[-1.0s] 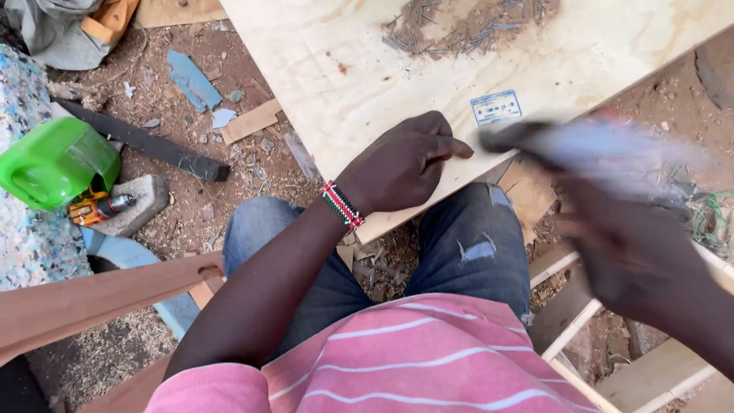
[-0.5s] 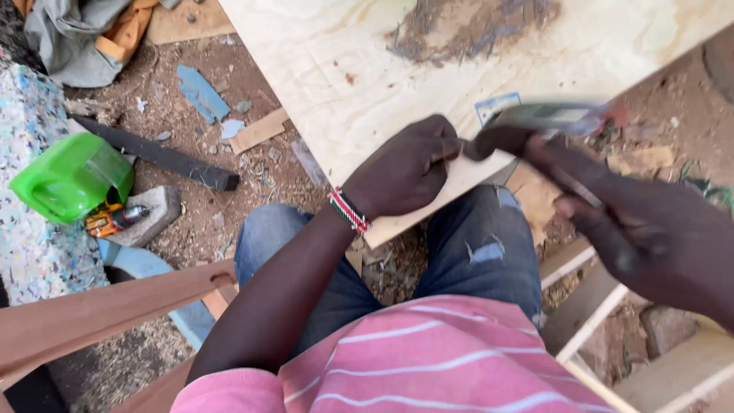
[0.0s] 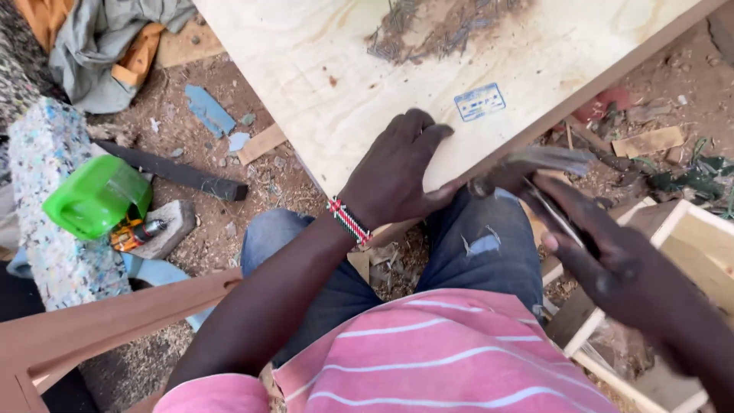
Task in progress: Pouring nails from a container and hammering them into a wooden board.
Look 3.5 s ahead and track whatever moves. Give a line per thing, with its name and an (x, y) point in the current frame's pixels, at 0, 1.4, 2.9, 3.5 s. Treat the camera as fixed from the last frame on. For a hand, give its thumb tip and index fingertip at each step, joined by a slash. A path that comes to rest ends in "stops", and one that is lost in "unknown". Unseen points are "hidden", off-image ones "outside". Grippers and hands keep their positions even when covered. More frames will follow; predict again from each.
metal claw hammer: (544, 197) (583, 255) (476, 196) (478, 181)
left hand: (457, 189)/(449, 135) (398, 143)/(406, 139) (422, 208)/(419, 204) (393, 185)/(423, 163)
right hand: (549, 244)/(542, 185) (582, 295)/(593, 233) (508, 247)/(475, 180) (498, 248)/(468, 182)

